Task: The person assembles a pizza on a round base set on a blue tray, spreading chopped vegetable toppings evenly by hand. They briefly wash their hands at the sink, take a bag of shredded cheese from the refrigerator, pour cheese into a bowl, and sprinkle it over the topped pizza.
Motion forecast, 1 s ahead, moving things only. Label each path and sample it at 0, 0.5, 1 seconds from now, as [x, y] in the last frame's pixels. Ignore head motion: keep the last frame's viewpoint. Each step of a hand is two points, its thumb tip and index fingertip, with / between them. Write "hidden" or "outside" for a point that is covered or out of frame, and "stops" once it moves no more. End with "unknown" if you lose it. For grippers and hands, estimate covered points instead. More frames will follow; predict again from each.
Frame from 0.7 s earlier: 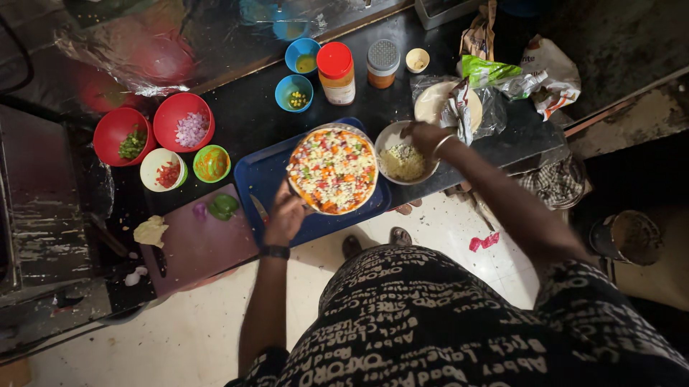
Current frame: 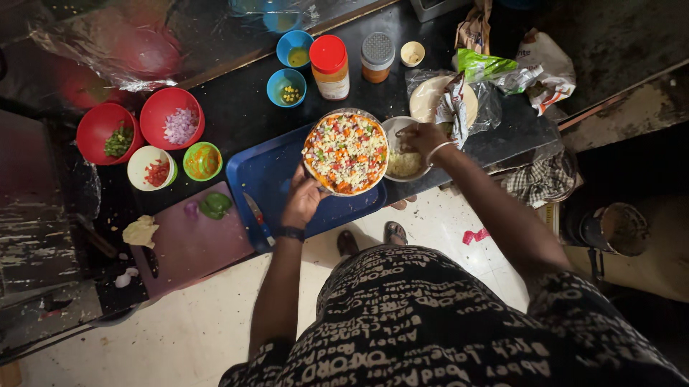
topped pizza on a round metal plate: [346, 152] [367, 134] [384, 129]
left hand: [317, 180]/[314, 152] [339, 161]/[334, 133] [356, 155]/[352, 126]
right hand: [398, 144]/[395, 137] [406, 134]/[403, 126] [390, 132]/[384, 123]

